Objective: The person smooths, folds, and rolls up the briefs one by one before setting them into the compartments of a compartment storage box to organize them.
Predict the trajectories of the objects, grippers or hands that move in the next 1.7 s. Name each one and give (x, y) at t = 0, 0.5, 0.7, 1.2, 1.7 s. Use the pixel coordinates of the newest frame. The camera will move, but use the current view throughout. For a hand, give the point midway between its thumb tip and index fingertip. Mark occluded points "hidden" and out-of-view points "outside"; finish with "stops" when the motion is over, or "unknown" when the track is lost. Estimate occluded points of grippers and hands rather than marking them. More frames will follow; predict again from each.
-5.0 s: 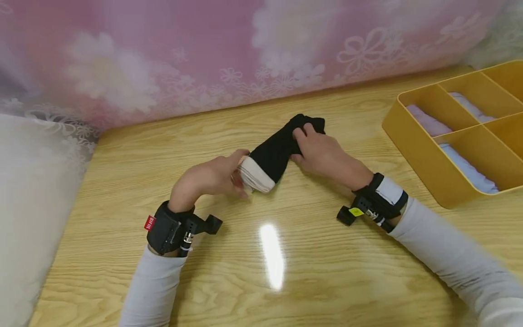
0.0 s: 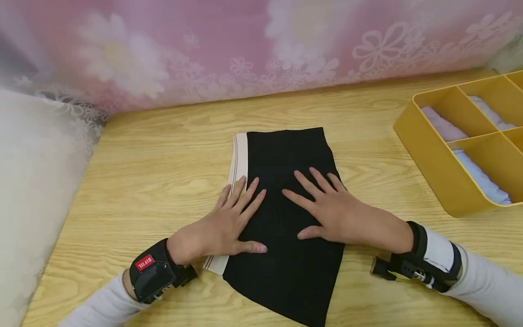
black briefs with white waistband: hidden (285, 189) (282, 189) (285, 213) (283, 178)

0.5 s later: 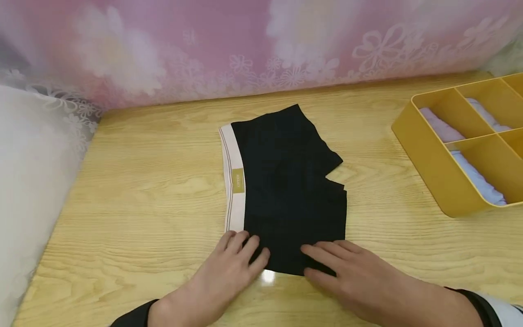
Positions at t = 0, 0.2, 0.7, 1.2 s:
black briefs with white waistband: (284, 189) (282, 188) (285, 213) (283, 178)
left hand: (263, 258) (249, 249) (245, 268) (240, 172)

